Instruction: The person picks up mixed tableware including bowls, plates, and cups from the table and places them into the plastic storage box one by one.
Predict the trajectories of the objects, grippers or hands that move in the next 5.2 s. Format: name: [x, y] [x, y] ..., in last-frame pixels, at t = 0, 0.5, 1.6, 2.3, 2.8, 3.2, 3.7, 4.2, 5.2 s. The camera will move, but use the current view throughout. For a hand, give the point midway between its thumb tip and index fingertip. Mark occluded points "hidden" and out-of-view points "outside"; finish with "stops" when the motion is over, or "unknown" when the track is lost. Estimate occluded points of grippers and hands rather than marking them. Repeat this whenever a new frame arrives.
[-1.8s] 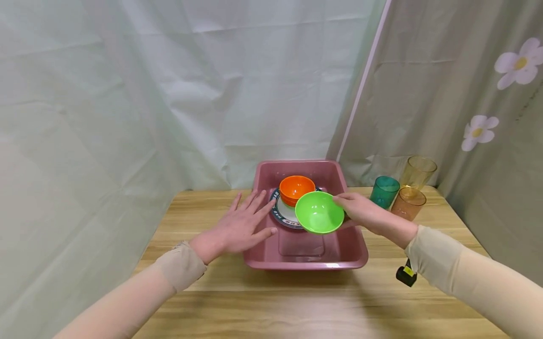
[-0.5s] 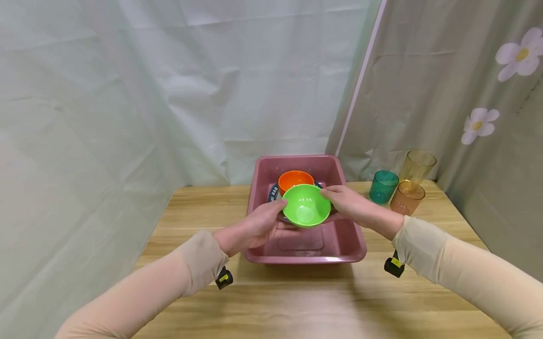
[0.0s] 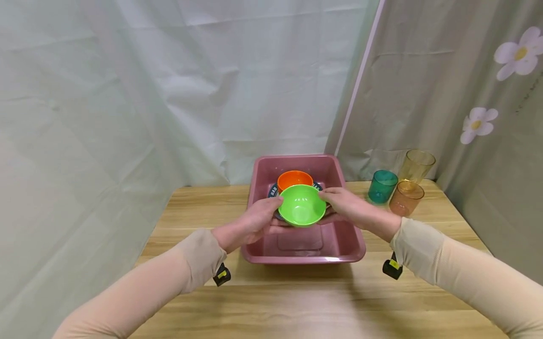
green plastic bowl: [302, 205] [299, 205] [289, 172] [296, 167] [295, 168] [295, 175] [294, 179] stops
left hand: [277, 200] [276, 198] [267, 164] [274, 162] [272, 163] [271, 171] [268, 176] [269, 179] [274, 162]
right hand: [307, 197] [307, 199] [308, 197] [297, 215] [299, 219] [298, 222] [299, 223] [300, 223] [306, 219]

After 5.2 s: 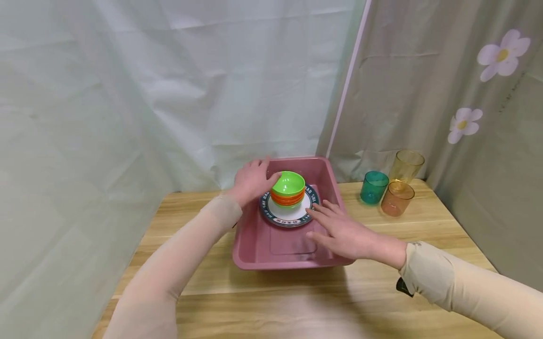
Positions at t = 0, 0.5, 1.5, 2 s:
left hand: [265, 165] [263, 192] [257, 229] [291, 236]
right hand: [298, 223] [310, 213] [333, 216] [378, 194]

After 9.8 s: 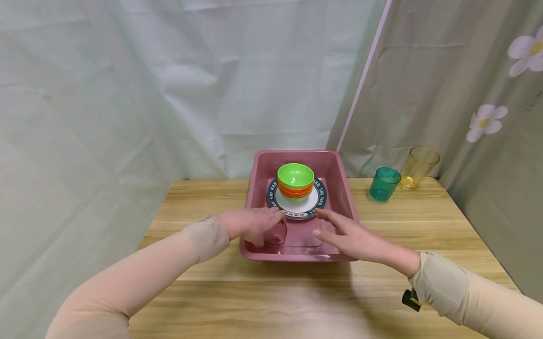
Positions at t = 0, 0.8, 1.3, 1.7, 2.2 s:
left hand: [263, 235] [263, 232] [256, 200] unknown
right hand: [305, 222] [317, 223] [332, 212] unknown

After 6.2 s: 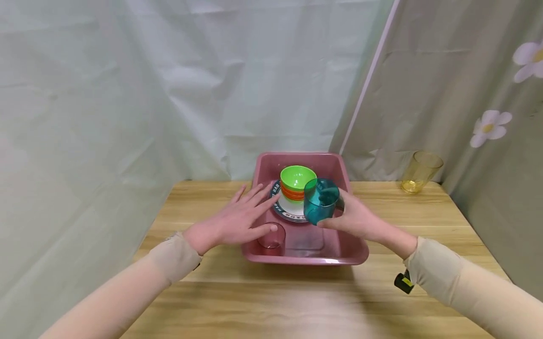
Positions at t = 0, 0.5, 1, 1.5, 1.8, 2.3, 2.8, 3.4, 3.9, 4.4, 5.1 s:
translucent teal cup: [321, 202] [306, 203] [304, 207] [308, 211] [306, 218] [307, 233] [305, 240] stops
left hand: [270, 210] [289, 200] [298, 204] [300, 209] [298, 217] [298, 231] [296, 240] [302, 224] [273, 208] [249, 213] [303, 213]
right hand: [309, 210] [295, 212] [293, 216] [305, 214] [320, 217] [328, 222] [325, 225] [327, 224] [332, 222] [333, 224] [389, 195]

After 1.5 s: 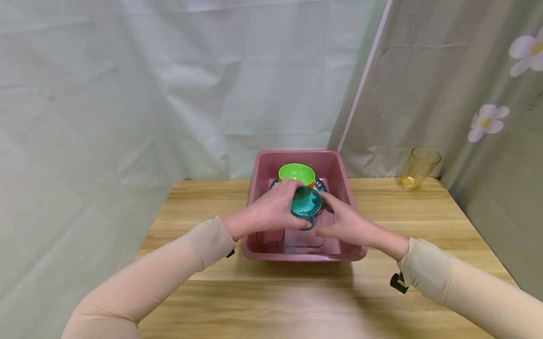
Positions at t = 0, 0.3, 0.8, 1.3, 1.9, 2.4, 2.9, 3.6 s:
translucent teal cup: [305, 208] [304, 215] [305, 231] [303, 237] [299, 238] stops
left hand: [298, 207] [296, 215] [296, 228] [295, 237] [300, 222] [271, 207] [247, 211] [300, 210]
right hand: [303, 212] [318, 214] [325, 219] [323, 222] [324, 221] [330, 219] [331, 222] [387, 191]

